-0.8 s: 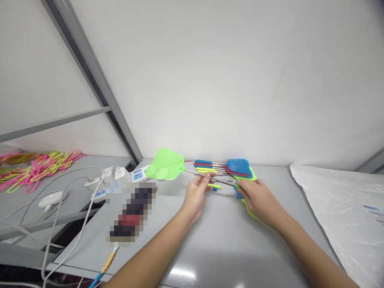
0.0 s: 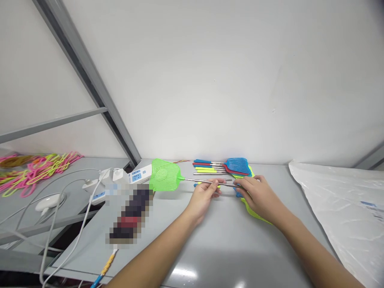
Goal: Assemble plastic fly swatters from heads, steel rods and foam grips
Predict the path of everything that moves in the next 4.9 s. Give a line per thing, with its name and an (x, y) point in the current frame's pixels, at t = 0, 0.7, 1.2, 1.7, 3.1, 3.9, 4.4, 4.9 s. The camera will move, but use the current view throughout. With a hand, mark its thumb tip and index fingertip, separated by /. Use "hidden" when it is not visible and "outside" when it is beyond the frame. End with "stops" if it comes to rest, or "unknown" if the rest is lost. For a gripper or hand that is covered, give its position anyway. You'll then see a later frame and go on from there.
green fly swatter with telescopic steel rod: (203, 182) (205, 187) (202, 187) (194, 185) (181, 189) (174, 185) (180, 188) (176, 190)
left hand: (217, 180)/(224, 181) (221, 184)/(217, 201) (217, 183)/(215, 200) (207, 179)/(206, 196) (216, 183)/(214, 200) (214, 181)/(213, 197) (221, 185)/(222, 200) (220, 185)/(216, 202)
right hand: (240, 187)/(235, 187) (232, 193)/(232, 194) (234, 192)/(234, 195) (235, 191)/(235, 193) (235, 192)/(235, 193) (236, 191)/(237, 192) (234, 193)/(234, 191) (232, 195)/(232, 196)

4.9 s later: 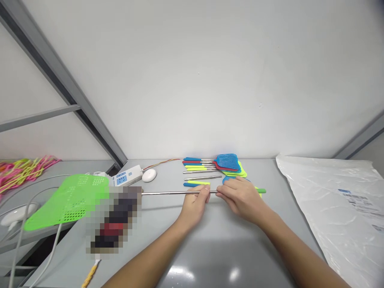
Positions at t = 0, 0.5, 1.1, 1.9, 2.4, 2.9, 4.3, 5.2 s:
green fly swatter with telescopic steel rod: (161, 194) (156, 196) (152, 196) (151, 187) (154, 188) (155, 187) (138, 187) (129, 190)
left hand: (207, 185)/(204, 202) (206, 185)/(206, 200) (207, 184)/(202, 201) (209, 184)/(206, 203) (211, 184)/(208, 205) (229, 185)/(229, 203) (220, 185)/(216, 203) (211, 185)/(208, 202)
right hand: (220, 194)/(220, 195) (221, 192)/(222, 192) (224, 190)/(228, 191) (233, 192)/(241, 197) (255, 198)/(262, 204) (247, 196)/(248, 197) (249, 196)/(255, 201) (250, 195)/(251, 195)

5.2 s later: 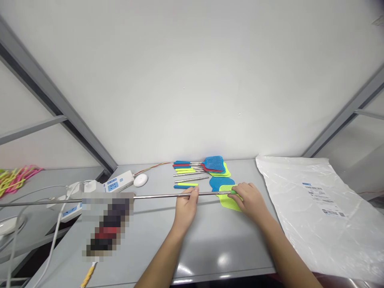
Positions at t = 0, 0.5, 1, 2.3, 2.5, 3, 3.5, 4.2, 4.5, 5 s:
green fly swatter with telescopic steel rod: (123, 198) (130, 193) (125, 192) (125, 185) (125, 184) (132, 187) (139, 185) (155, 184) stops
left hand: (197, 187)/(194, 202) (146, 187)/(152, 188) (144, 188)/(149, 191) (198, 185)/(203, 187) (199, 186)/(205, 187) (192, 187)/(197, 186) (197, 187)/(201, 188) (184, 184)/(190, 185) (191, 186)/(196, 188) (172, 182)/(179, 182)
right hand: (230, 193)/(232, 194) (242, 189)/(243, 186) (238, 191)/(235, 188) (236, 192)/(233, 190) (236, 192)/(232, 191) (232, 193)/(229, 191) stops

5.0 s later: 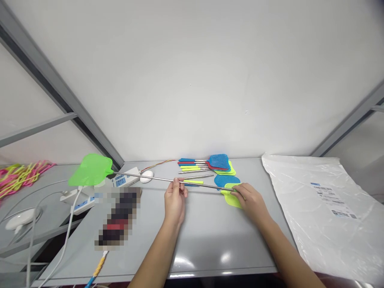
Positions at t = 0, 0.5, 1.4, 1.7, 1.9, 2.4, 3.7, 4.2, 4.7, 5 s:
green fly swatter with telescopic steel rod: (163, 180) (169, 180) (189, 183) (190, 186) (191, 186) (201, 186) (199, 186) (199, 188) (203, 178) (201, 180)
left hand: (178, 179)/(185, 179) (178, 178)/(185, 176) (180, 179)/(186, 179) (167, 179)/(174, 176) (168, 179)/(174, 177) (168, 180)/(168, 177) (179, 180)/(178, 180) (192, 183)/(195, 185) (204, 173)/(202, 183) (200, 177)/(205, 177)
right hand: (236, 192)/(233, 189) (237, 192)/(234, 189) (239, 191)/(235, 189) (237, 193)/(233, 191) (235, 193)/(232, 191) (236, 192)/(233, 191) (227, 195)/(229, 194) (221, 200)/(226, 205) (224, 198)/(222, 197) (222, 199)/(226, 201)

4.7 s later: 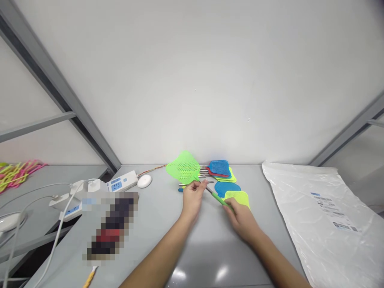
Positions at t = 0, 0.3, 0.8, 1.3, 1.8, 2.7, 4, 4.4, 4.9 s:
green fly swatter with telescopic steel rod: (203, 185) (201, 187) (204, 182) (217, 190) (216, 189) (203, 166) stops
left hand: (206, 181)/(203, 190) (201, 185)/(206, 184) (212, 191)/(217, 187) (215, 199)/(217, 193) (207, 193)/(210, 187) (198, 168)/(201, 165) (200, 165)/(204, 165) (200, 166)/(203, 163) (200, 166)/(199, 167)
right hand: (225, 207)/(223, 205) (223, 208)/(227, 210) (220, 211)/(220, 215) (239, 199)/(243, 190) (242, 196)/(245, 182) (239, 201)/(238, 194) (230, 205)/(227, 205) stops

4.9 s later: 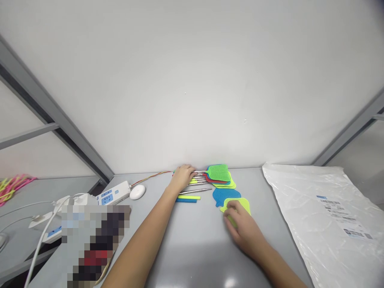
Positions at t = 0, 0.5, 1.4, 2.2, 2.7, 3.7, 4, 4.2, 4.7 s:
loose steel rod: (196, 190) (196, 190) (196, 190) (196, 190) (197, 192) (232, 187) (234, 174) (228, 189) (222, 196)
blue foam grip: (186, 201) (186, 201) hidden (191, 204) (192, 205) (202, 211) (205, 214) (206, 216) (200, 209)
left hand: (197, 173)/(196, 173) (196, 173)/(196, 170) (197, 203)/(200, 197) (195, 209)/(192, 200) (195, 209)/(192, 205) (209, 217)/(200, 217) (212, 220)/(202, 223) (214, 222)/(204, 224) (204, 216)/(199, 214)
right hand: (229, 218)/(225, 218) (229, 218)/(225, 220) (228, 220)/(225, 211) (227, 223)/(224, 216) (211, 204)/(209, 200) (239, 176)/(236, 178) (231, 177)/(231, 182) (223, 198)/(228, 202) (217, 208)/(222, 207)

